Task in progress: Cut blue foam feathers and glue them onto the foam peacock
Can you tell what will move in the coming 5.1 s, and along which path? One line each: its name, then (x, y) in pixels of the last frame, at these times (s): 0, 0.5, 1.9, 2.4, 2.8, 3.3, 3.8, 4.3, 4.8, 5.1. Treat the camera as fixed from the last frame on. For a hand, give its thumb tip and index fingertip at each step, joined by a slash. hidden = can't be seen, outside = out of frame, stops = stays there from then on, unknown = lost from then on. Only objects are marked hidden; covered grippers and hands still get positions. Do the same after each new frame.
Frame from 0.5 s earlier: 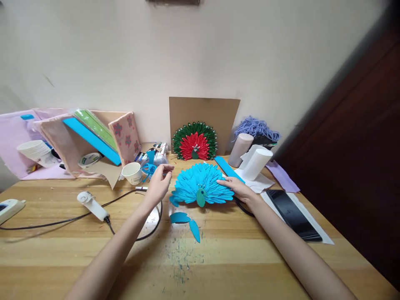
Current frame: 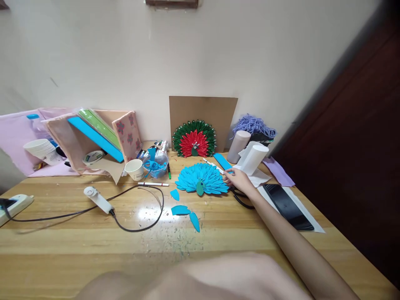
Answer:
blue foam feather: (194, 221) hidden (206, 207) (209, 206) (210, 210) (211, 215) (210, 216) (212, 216) (210, 212) (211, 222)
right hand: (222, 173)/(223, 174) (224, 192)/(222, 193) (214, 205)/(214, 208) (214, 207)/(216, 204) (214, 213)/(210, 209) (216, 215)/(209, 212) (214, 217)/(207, 213) (214, 214)/(214, 216) (219, 207)/(222, 208) (219, 205)/(213, 204)

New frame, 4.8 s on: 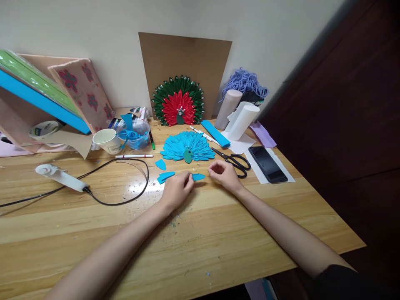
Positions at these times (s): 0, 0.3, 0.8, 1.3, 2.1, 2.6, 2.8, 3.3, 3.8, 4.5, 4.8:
blue foam feather: (198, 177) (198, 186) (198, 186) (198, 186) (196, 186) (197, 177) (197, 176) (196, 176) (200, 172) (198, 173) (196, 172)
left hand: (192, 178)/(192, 187) (194, 177)/(196, 175) (192, 175)/(193, 178) (190, 178)/(187, 183) (184, 170)/(186, 169) (195, 171)/(200, 188) (197, 174)/(199, 186) (199, 178)/(199, 189) (196, 176)/(198, 186) (194, 176)/(194, 185) (192, 174)/(194, 182)
right hand: (206, 171)/(209, 172) (206, 169)/(200, 169) (200, 178)/(193, 173) (198, 184)/(188, 177) (197, 184)/(198, 184) (202, 179)/(200, 178) (200, 181)/(198, 180) (199, 180)/(198, 180) (199, 175)/(202, 171) (199, 175)/(200, 179) (203, 174)/(200, 166)

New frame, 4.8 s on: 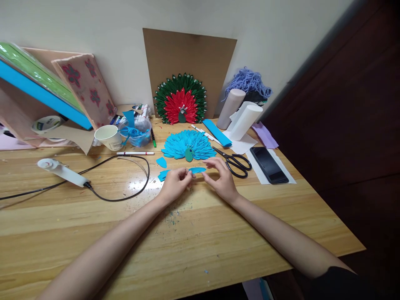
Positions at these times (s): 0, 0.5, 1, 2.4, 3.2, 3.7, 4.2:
right hand: (204, 172)/(201, 164) (200, 179)/(198, 178) (201, 176)/(199, 176) (199, 175)/(201, 176) (201, 174)/(202, 174) (201, 179)/(198, 177) (199, 177)/(202, 176)

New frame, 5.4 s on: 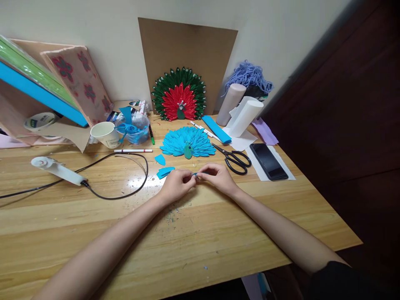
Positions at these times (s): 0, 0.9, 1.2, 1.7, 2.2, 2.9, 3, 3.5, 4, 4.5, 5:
blue foam feather: (195, 175) (199, 169) (198, 170) (199, 170) (199, 170) (198, 169) (198, 169) (197, 166) (198, 171) (201, 171) (203, 169)
left hand: (196, 177)/(193, 187) (195, 173)/(196, 182) (197, 174)/(197, 177) (196, 173)/(198, 172) (195, 174)/(197, 174) (192, 173)/(193, 173) (192, 173)/(193, 173) (190, 170)/(190, 170) (196, 173)/(196, 172) (195, 174)/(199, 172) (195, 174)/(200, 173)
right hand: (197, 176)/(198, 174) (203, 169)/(198, 166) (201, 172)/(199, 171) (201, 172)/(200, 171) (201, 172)/(200, 172) (204, 170)/(203, 170) (204, 170)/(204, 170) (208, 166)/(207, 166) (202, 172)/(199, 173) (200, 171)/(200, 171) (201, 171)/(200, 169)

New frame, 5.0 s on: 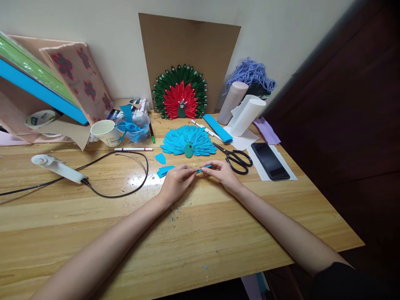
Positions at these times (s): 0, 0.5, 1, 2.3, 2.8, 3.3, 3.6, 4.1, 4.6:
blue foam feather: (203, 168) (202, 169) (200, 170) (198, 176) (201, 175) (201, 174) (198, 170) stops
left hand: (196, 174)/(201, 172) (197, 171)/(199, 172) (197, 172)/(199, 174) (194, 177)/(196, 177) (195, 175)/(195, 177) (196, 175)/(195, 176) stops
right hand: (201, 171)/(200, 168) (200, 174)/(200, 168) (201, 173)/(200, 170) (201, 178)/(199, 179) (200, 177)/(198, 176) (200, 176)/(200, 175) (202, 172)/(202, 173) (202, 174)/(200, 169) (203, 173)/(203, 174)

